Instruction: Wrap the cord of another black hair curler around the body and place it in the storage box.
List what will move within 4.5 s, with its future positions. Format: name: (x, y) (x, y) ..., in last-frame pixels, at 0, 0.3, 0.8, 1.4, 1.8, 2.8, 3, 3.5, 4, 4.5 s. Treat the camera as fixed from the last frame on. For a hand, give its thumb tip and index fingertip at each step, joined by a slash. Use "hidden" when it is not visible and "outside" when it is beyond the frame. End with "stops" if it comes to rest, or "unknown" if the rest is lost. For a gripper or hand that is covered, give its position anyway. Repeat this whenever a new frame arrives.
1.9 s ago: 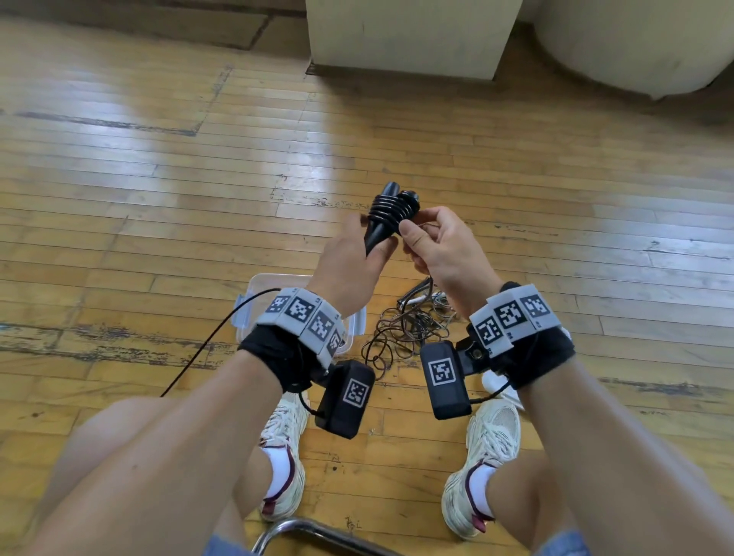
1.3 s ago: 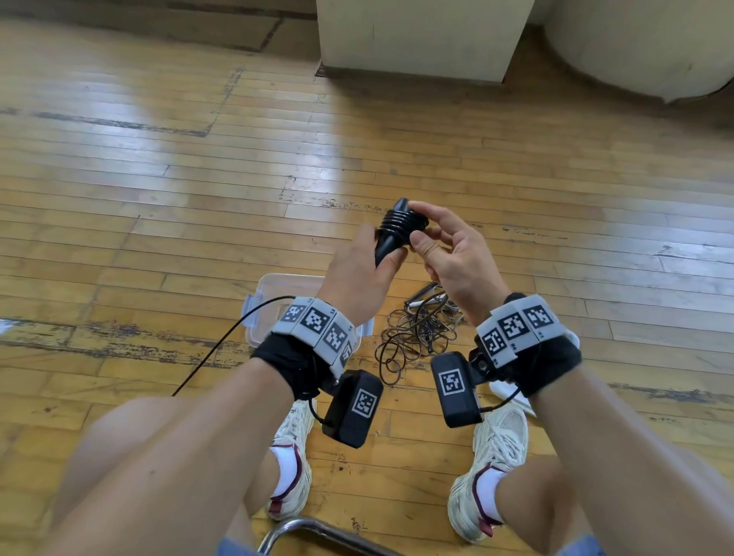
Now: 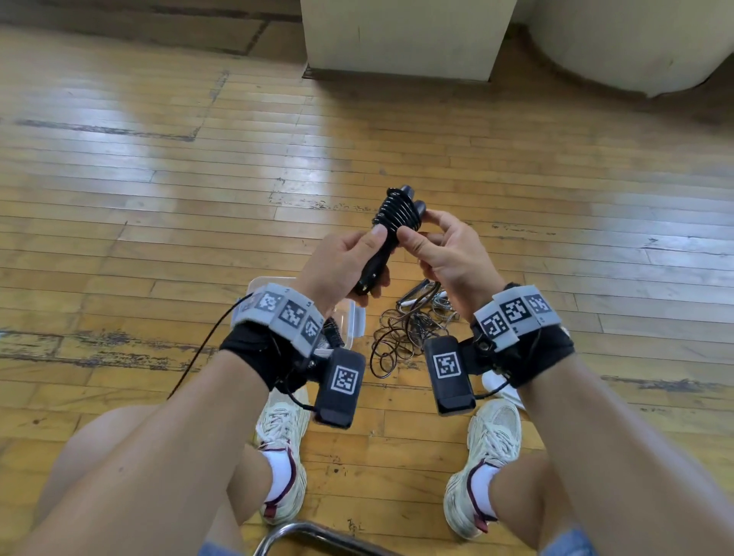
left hand: (386, 232)/(389, 250) (402, 264)/(379, 230) (380, 240)/(373, 225) (370, 224)/(392, 235) (387, 230)/(388, 245) (397, 250)/(375, 240) (390, 243)/(373, 241) (377, 219)/(388, 242) (391, 235)/(384, 242) (386, 253)/(370, 247)
right hand: (403, 229)/(412, 217) (399, 230)/(422, 234) (397, 226)/(409, 224) (395, 221)/(411, 223) (393, 214)/(420, 206) (396, 225)/(421, 216) (403, 224)/(424, 216) (396, 226)/(400, 233) (391, 220)/(421, 211) (391, 235)/(410, 219)

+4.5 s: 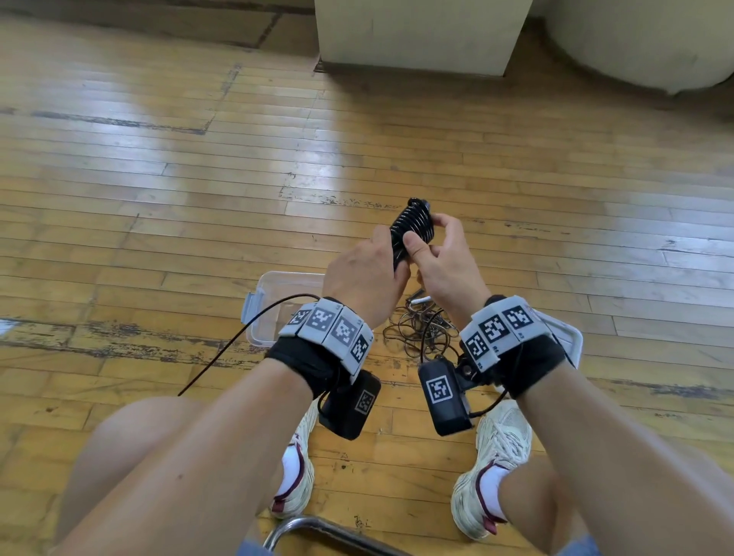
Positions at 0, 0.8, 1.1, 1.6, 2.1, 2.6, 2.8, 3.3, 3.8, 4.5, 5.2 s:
black hair curler with cord: (405, 237) (405, 226) (411, 224) (415, 227) (413, 228) (410, 228) (403, 226) (403, 225) (407, 228) (422, 234) (421, 237)
left hand: (403, 250)/(386, 243) (396, 223)/(406, 248) (398, 217)/(422, 246) (409, 271)/(391, 248) (414, 250)/(391, 250) (413, 243)/(403, 242) (407, 236)/(401, 248) (394, 225)/(403, 243) (395, 221)/(407, 251) (422, 276)/(405, 260) (419, 272)/(411, 254)
right hand: (408, 232)/(427, 216) (414, 221)/(438, 226) (413, 218)/(422, 220) (403, 226)/(433, 222) (404, 224)/(429, 227) (417, 232)/(431, 232) (417, 231)/(432, 224) (413, 235)/(409, 261) (412, 235)/(421, 268) (414, 236)/(439, 233) (409, 236)/(449, 220)

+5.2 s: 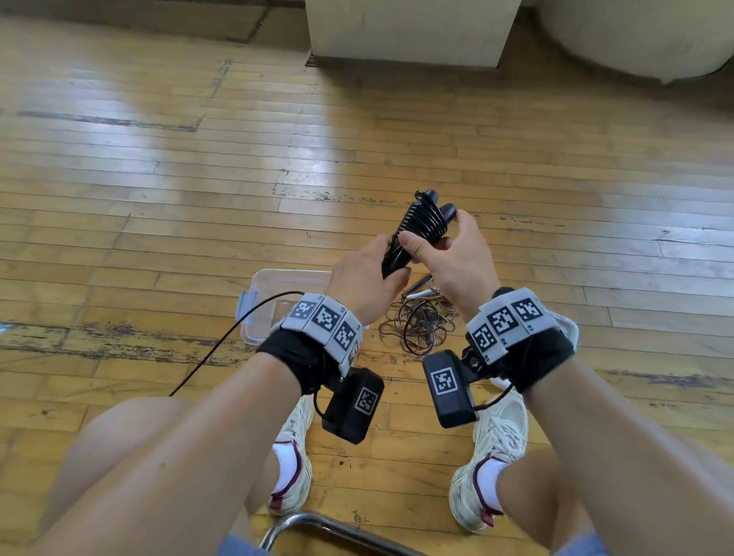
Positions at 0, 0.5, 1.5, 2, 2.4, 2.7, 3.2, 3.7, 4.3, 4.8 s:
black hair curler with cord: (412, 232) (393, 227) (409, 221) (411, 225) (405, 223) (391, 218) (395, 215) (419, 213) (407, 219) (389, 206)
left hand: (409, 266)/(402, 248) (389, 237)/(379, 246) (393, 222)/(408, 243) (401, 252)/(386, 237) (398, 241)/(379, 242) (385, 222)/(378, 242) (365, 212)/(380, 223) (405, 236)/(394, 236) (402, 242)/(383, 236) (382, 222)/(370, 237)
right hand: (399, 231)/(440, 213) (408, 234)/(409, 241) (409, 223)/(418, 224) (397, 221)/(426, 227) (403, 224)/(424, 231) (406, 231)/(402, 242) (398, 225)/(403, 245) (412, 231)/(417, 230) (406, 232)/(411, 242) (403, 233)/(395, 249)

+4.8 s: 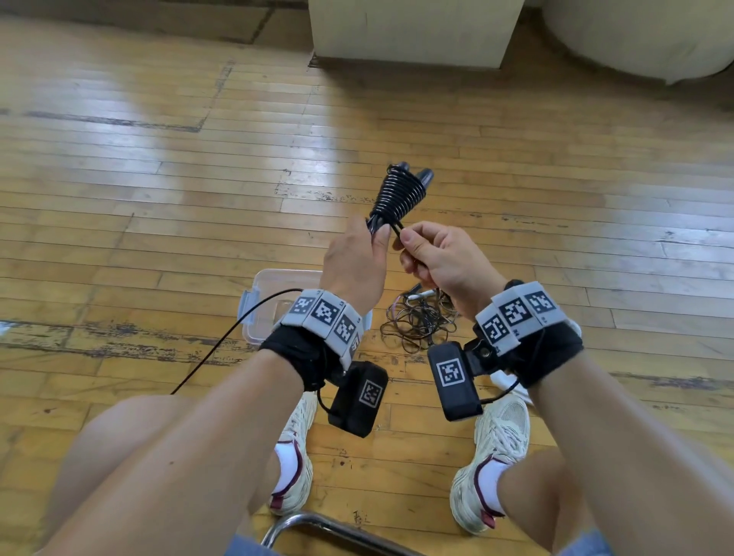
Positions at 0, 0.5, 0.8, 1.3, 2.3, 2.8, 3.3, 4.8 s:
black hair curler with cord: (391, 206) (404, 208) (413, 208) (417, 216) (406, 209) (429, 209) (414, 217) (429, 217)
left hand: (384, 222)/(372, 237) (379, 210)/(401, 239) (386, 212)/(408, 248) (405, 245)/(389, 233) (387, 219)/(398, 239) (417, 242)/(403, 238) (401, 236)/(384, 232) (415, 234)/(430, 272)
right hand: (405, 232)/(397, 249) (401, 221)/(404, 249) (409, 222)/(406, 229) (406, 229)/(410, 242) (401, 217)/(407, 249) (417, 214)/(422, 230) (400, 221)/(404, 243) (414, 225)/(429, 222)

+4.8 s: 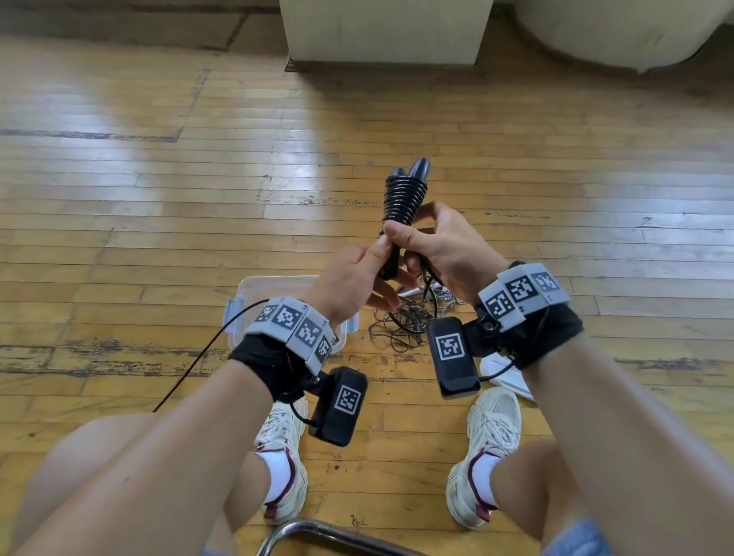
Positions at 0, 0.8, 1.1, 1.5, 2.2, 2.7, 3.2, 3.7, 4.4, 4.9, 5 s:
black hair curler with cord: (399, 217) (378, 273) (376, 245) (372, 230) (378, 245) (378, 246) (359, 235) (363, 240) (366, 246) (366, 252) (371, 257)
left hand: (386, 235)/(404, 272) (389, 292)/(394, 255) (389, 264)/(386, 238) (382, 236)/(383, 205) (383, 233)/(391, 215) (382, 227)/(388, 212) (374, 245)/(365, 203) (371, 259)/(363, 224) (387, 252)/(375, 249) (376, 268)/(356, 247) (384, 278)/(367, 256)
right hand: (385, 226)/(401, 222) (379, 250)/(376, 275) (398, 219)/(382, 250) (397, 220)/(382, 222) (394, 229)/(393, 239) (400, 217)/(401, 238) (384, 244)/(372, 251) (375, 231)/(376, 244) (381, 224)/(380, 246) (371, 246)/(377, 257) (378, 236)/(381, 258)

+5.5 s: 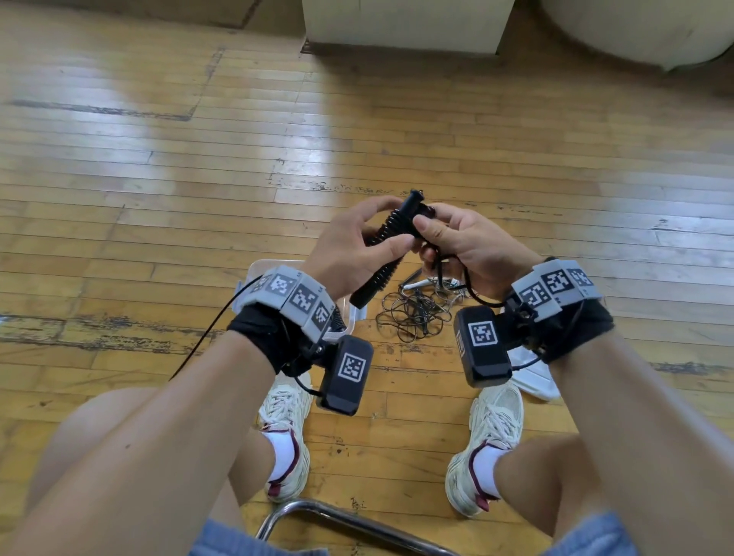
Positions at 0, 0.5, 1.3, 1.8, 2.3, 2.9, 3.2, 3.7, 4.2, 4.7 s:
black hair curler with cord: (389, 244) (346, 227) (374, 234) (385, 242) (391, 251) (381, 231) (387, 240) (388, 241) (387, 241) (361, 217)
left hand: (407, 236)/(402, 206) (365, 210)/(352, 189) (390, 225)/(381, 200) (389, 255)/(384, 232) (406, 229)/(411, 235) (403, 242)/(387, 218) (408, 251)/(391, 225) (400, 250)/(388, 228) (413, 241)/(404, 228) (388, 221)/(368, 198)
right hand: (414, 228)/(403, 226) (420, 261)/(408, 263) (414, 234)/(398, 247) (394, 215)/(396, 255) (424, 201)/(416, 236) (398, 231)/(395, 256) (393, 215)/(400, 257) (390, 222)/(403, 263) (406, 203)/(409, 244) (418, 242)/(402, 250)

